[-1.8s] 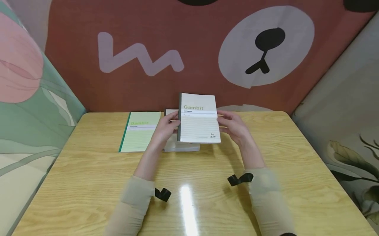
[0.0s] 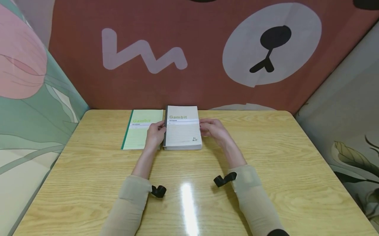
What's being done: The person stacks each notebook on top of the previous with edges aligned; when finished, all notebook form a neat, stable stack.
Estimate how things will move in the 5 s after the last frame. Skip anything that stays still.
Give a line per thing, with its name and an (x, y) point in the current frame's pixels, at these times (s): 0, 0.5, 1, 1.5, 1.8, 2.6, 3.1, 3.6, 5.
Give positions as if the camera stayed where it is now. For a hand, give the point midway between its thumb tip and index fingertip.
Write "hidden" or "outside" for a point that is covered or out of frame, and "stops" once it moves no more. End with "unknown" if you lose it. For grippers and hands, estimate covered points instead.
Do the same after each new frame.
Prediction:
left hand: (166, 124) (166, 124) (167, 124) (166, 124) (165, 122) (166, 121) (166, 121) (166, 120) (127, 115)
right hand: (201, 123) (202, 122) (201, 122) (201, 123) (201, 123) (201, 124) (201, 124) (202, 123) (156, 112)

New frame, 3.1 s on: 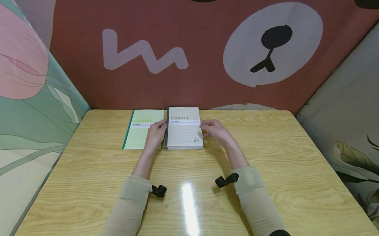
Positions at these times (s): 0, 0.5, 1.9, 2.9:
left hand: (167, 121) (166, 120) (128, 115) (126, 117)
right hand: (202, 124) (202, 123) (157, 112) (152, 119)

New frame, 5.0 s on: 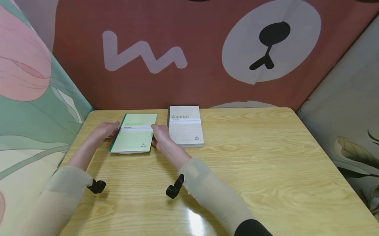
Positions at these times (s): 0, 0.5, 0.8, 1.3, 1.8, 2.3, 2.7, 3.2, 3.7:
light green notebook: (134, 132) (132, 126) (140, 119) (165, 117) (181, 118) (184, 121) (184, 122) (184, 122) hidden
left hand: (120, 126) (118, 118) (125, 112) (147, 111) (163, 114) (167, 118) stops
right hand: (153, 126) (152, 123) (160, 117) (186, 114) (202, 116) (205, 118) stops

